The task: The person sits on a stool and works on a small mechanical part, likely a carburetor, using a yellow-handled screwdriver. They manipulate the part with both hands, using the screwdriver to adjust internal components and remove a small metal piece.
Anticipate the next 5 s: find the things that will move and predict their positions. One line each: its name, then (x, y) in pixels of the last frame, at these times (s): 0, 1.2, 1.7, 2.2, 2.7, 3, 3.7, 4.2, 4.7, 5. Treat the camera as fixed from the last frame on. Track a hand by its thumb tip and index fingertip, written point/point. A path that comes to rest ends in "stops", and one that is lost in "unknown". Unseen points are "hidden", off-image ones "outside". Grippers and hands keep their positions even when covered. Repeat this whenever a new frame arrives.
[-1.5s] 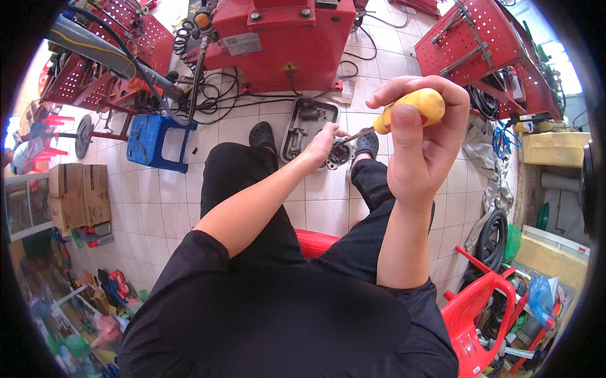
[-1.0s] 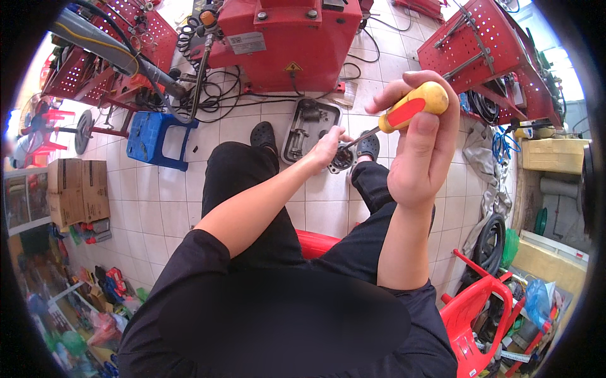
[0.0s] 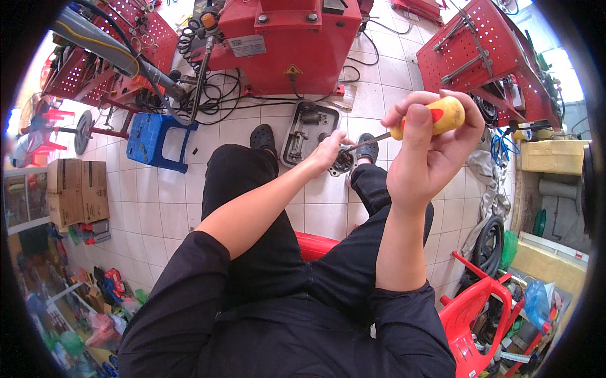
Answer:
yellow-handled screwdriver: (424, 120) (373, 114) (341, 120) (349, 117) (350, 113) (350, 113) (346, 113) (348, 110) (349, 110) (353, 107)
gray metal housing with round black insert: (342, 161) (334, 129) (332, 122) (331, 121) (334, 116) stops
left hand: (340, 131)/(351, 145) (317, 108)/(339, 111) (318, 103)/(333, 96) (319, 100)/(336, 95) (322, 102)/(335, 90) (323, 103)/(331, 93) (322, 101)/(330, 92) (324, 101)/(329, 92) (322, 97)/(329, 92) (321, 95)/(327, 92)
right hand: (422, 111)/(443, 89) (357, 112)/(358, 102) (339, 123)/(341, 113) (341, 120)/(346, 115) (341, 115)/(346, 113) (341, 115)/(346, 115) (338, 115)/(340, 115) (340, 114)/(344, 114) (336, 111)/(340, 113) (341, 108)/(346, 107)

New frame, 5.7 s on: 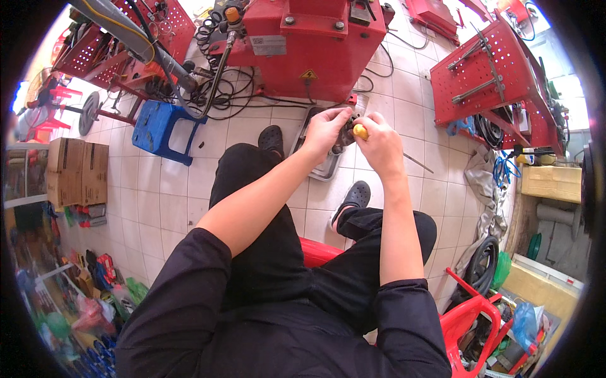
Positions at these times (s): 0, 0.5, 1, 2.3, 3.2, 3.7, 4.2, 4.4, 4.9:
yellow-handled screwdriver: (362, 132) (358, 138) (362, 138) (364, 142) (372, 141) (374, 144) (375, 145) (375, 146) (370, 149)
gray metal housing with round black insert: (346, 133) (345, 137) (346, 134) (351, 144) (356, 141) (359, 139) (360, 141) (360, 141) (355, 144)
left hand: (348, 110)/(352, 114) (354, 113)/(356, 123) (351, 108)/(355, 123) (360, 124)/(357, 133) (360, 116)/(362, 129) (364, 117)/(368, 122) (365, 120)/(369, 124) (366, 118)/(367, 126) (364, 121)/(362, 133)
right hand: (357, 132)/(358, 126) (355, 139)/(357, 128) (352, 135)/(355, 128) (359, 147)/(366, 141) (359, 138)/(365, 133) (363, 141)/(367, 133) (364, 143)/(368, 135) (363, 142)/(367, 136) (363, 149)/(364, 141)

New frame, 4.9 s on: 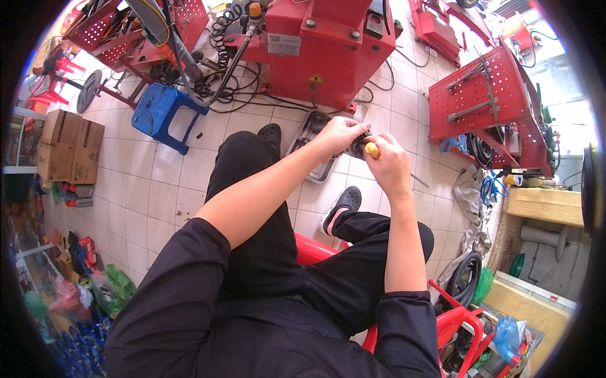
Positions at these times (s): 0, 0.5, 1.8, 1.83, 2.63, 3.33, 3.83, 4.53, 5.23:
yellow-handled screwdriver: (373, 150) (376, 151) (398, 150) (397, 150) (398, 144) (393, 146) (432, 166) (408, 204) (416, 198)
gray metal housing with round black insert: (359, 145) (356, 152) (367, 151) (367, 151) (371, 145) (369, 147) (374, 165) (371, 179) (375, 161)
left hand: (369, 124)/(366, 137) (367, 132)/(362, 145) (365, 162)/(378, 140) (365, 162)/(378, 141) (373, 166)/(381, 132) (374, 166)/(379, 134) (369, 159)/(390, 157) (367, 165)/(373, 175) (374, 143)/(387, 163)
right hand: (367, 150)/(368, 142) (363, 151)/(366, 145) (381, 154)/(379, 153) (380, 154)/(379, 154) (386, 143)/(387, 139) (382, 144)/(385, 137) (405, 158)/(403, 153) (388, 199)/(389, 178) (393, 180)/(403, 168)

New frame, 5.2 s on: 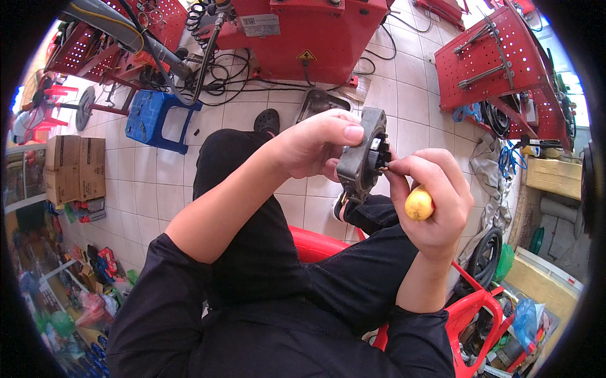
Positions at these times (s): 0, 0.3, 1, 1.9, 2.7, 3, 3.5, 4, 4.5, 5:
yellow-handled screwdriver: (419, 204) (413, 196) (398, 221) (391, 295) (395, 287) (457, 200) (431, 90) (428, 96) (422, 98) (422, 97)
gray metal housing with round black insert: (364, 155) (367, 159) (367, 192) (335, 260) (327, 271) (340, 197) (387, 75) (398, 85) (391, 89) (393, 88)
left hand: (359, 132)/(382, 153) (365, 146)/(375, 155) (366, 191)/(385, 182) (308, 292)/(361, 231) (309, 291)/(364, 244) (319, 236)/(344, 153) (390, 94)/(387, 48) (393, 88)/(384, 73) (386, 88)/(377, 79) (387, 87)/(375, 81)
right hand: (390, 178)/(400, 164) (386, 180)/(389, 164) (389, 216)/(389, 198) (366, 272)/(367, 264) (366, 262)/(388, 267) (415, 181)/(422, 163) (411, 76)/(407, 63) (412, 84)/(414, 75) (403, 88)/(404, 78) (404, 87)/(404, 77)

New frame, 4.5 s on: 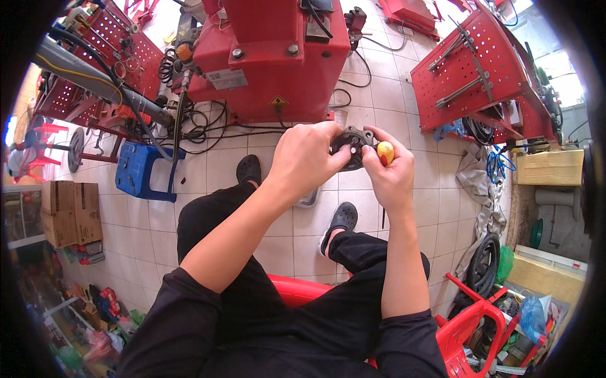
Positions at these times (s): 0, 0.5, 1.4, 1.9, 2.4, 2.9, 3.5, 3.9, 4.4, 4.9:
yellow-handled screwdriver: (385, 153) (385, 153) (387, 152) (384, 151) (381, 151) (396, 150) (396, 152) (404, 149) (401, 148) (336, 169)
gray metal housing with round black insert: (352, 148) (354, 148) (351, 145) (344, 136) (350, 141) (357, 139) (355, 131) (352, 134) (351, 134) (332, 115)
left hand: (346, 150)/(338, 139) (347, 150)/(336, 144) (344, 147)/(337, 133) (336, 137)/(329, 124) (342, 140)/(334, 123) (341, 129)/(345, 123) (344, 133)/(341, 113) (341, 130)/(342, 113) (342, 131)/(344, 113) (322, 111)/(323, 98)
right hand: (365, 147)/(367, 132) (365, 146)/(367, 131) (365, 145)/(366, 129) (359, 142)/(363, 131) (359, 144)/(362, 131) (376, 137)/(374, 122) (374, 142)/(374, 123) (385, 133)/(378, 138) (379, 136)/(374, 144) (335, 168)/(339, 167)

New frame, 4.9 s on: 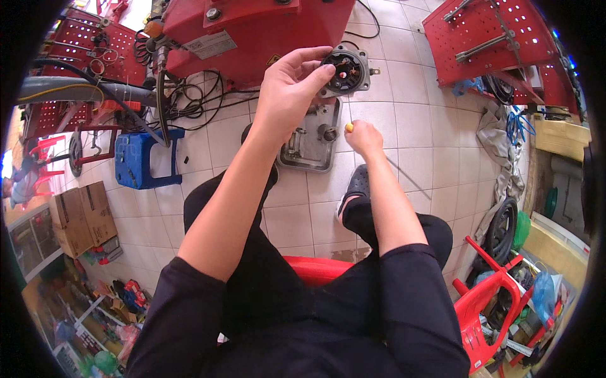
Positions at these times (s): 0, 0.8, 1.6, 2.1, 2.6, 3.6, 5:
yellow-handled screwdriver: (350, 129) (364, 141) (326, 155) (333, 159) (332, 158) (340, 136) (324, 150)
gray metal housing with round black insert: (345, 72) (332, 70) (328, 66) (326, 66) (325, 71) (319, 69) (306, 71)
small dark cylindrical motor part: (328, 133) hidden (320, 154) (321, 159) stops
left hand: (331, 67)/(331, 50) (322, 66)/(319, 54) (319, 62)/(316, 51) (316, 61)/(316, 51) (316, 65)/(313, 54) (306, 62)/(305, 51) (278, 63)/(277, 53)
right hand: (349, 129)/(355, 127) (327, 123)/(332, 120) (328, 160)/(334, 158) (333, 164)/(339, 161) (330, 162)/(337, 159) (340, 139)/(342, 134) (324, 154)/(328, 148)

